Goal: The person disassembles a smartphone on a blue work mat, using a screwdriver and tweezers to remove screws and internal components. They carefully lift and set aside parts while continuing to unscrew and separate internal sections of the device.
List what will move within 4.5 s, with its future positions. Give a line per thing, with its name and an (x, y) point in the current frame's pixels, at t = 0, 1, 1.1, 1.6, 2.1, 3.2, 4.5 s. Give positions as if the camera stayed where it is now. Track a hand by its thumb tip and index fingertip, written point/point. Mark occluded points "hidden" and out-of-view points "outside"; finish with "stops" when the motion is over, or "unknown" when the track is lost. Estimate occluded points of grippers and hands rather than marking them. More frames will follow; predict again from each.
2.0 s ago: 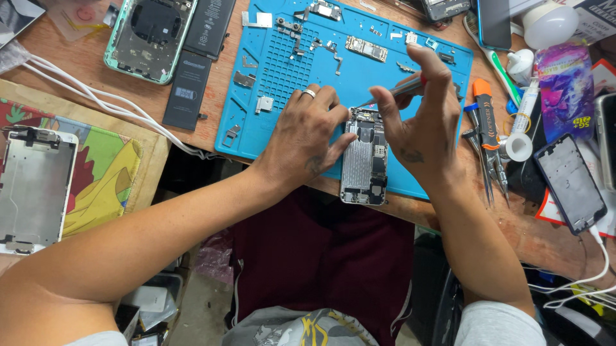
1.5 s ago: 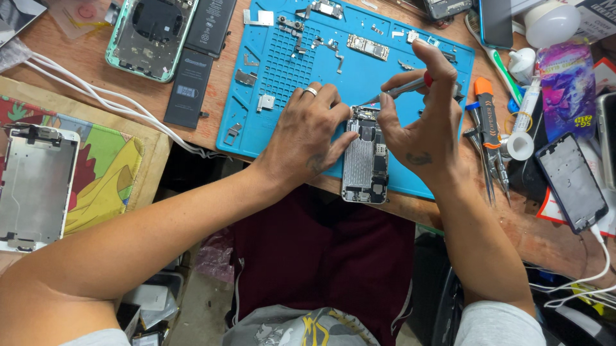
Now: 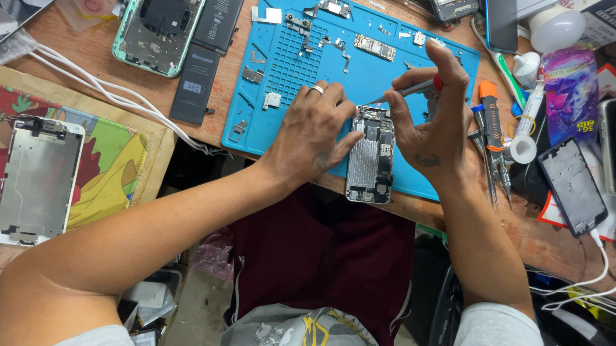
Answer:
silver precision screwdriver with red cap: (408, 91) (423, 83) (421, 83) (420, 81) (420, 81) (422, 80) (414, 85)
left hand: (362, 137)/(346, 119) (341, 75)/(333, 75) (327, 50)/(323, 47) (334, 60)/(329, 64) (333, 56)/(329, 69) (314, 54)/(332, 58) (363, 120)/(359, 106)
right hand: (386, 93)/(431, 54) (400, 84)/(464, 43) (399, 82)/(464, 43) (397, 81)/(461, 39) (396, 81)/(462, 39) (401, 80)/(465, 41) (393, 82)/(434, 49)

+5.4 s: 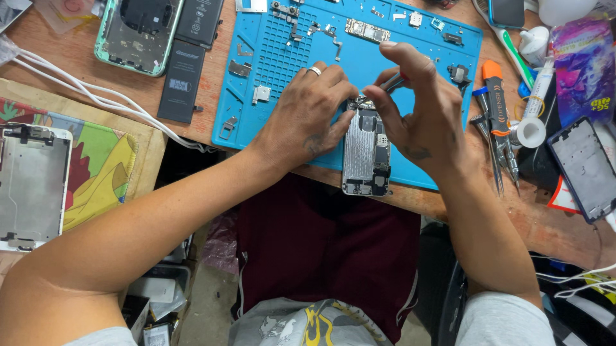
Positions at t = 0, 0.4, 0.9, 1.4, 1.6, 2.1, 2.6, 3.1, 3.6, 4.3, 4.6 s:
silver precision screwdriver with red cap: (387, 85) (388, 89) (390, 86) (390, 84) (389, 86) (388, 84) (393, 83) (393, 84) (399, 84) (410, 72) (409, 72)
left hand: (353, 115)/(349, 100) (354, 116)/(356, 81) (315, 38)/(322, 29) (322, 51)/(329, 48) (326, 55)/(335, 53) (327, 59)/(336, 55) (329, 71)/(340, 61) (347, 97)/(347, 88) (354, 111)/(348, 96) (336, 68)/(330, 69) (329, 70)/(325, 73)
right hand: (363, 91)/(392, 51) (370, 92)/(382, 57) (380, 86)/(394, 48) (397, 84)/(402, 48) (377, 90)/(389, 55) (383, 90)/(400, 51) (385, 85)/(410, 48) (381, 85)/(407, 52) (395, 85)/(427, 46) (410, 74)/(449, 35) (407, 75)/(445, 35)

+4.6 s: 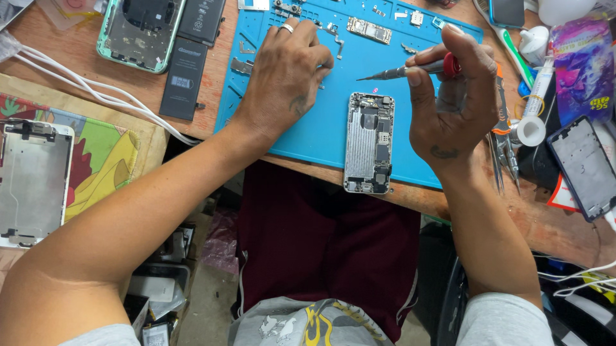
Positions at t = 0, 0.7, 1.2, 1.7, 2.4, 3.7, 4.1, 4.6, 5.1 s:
silver precision screwdriver with red cap: (411, 70) (429, 74) (379, 94) (367, 100) (367, 98) (362, 106) (356, 97) (356, 79) (354, 85)
left hand: (330, 68)/(326, 71) (328, 56)/(328, 62) (351, 116)/(345, 98) (356, 125)/(346, 98) (358, 102)/(348, 97) (307, 4)/(306, 8) (307, 18)/(307, 14) stops
right hand: (409, 73)/(447, 33) (432, 66)/(468, 22) (367, 98)/(375, 81) (365, 105)/(362, 91) (366, 100)/(364, 91) (367, 96)/(353, 86) (369, 94)/(339, 77) (349, 82)/(351, 70) (355, 92)/(346, 78)

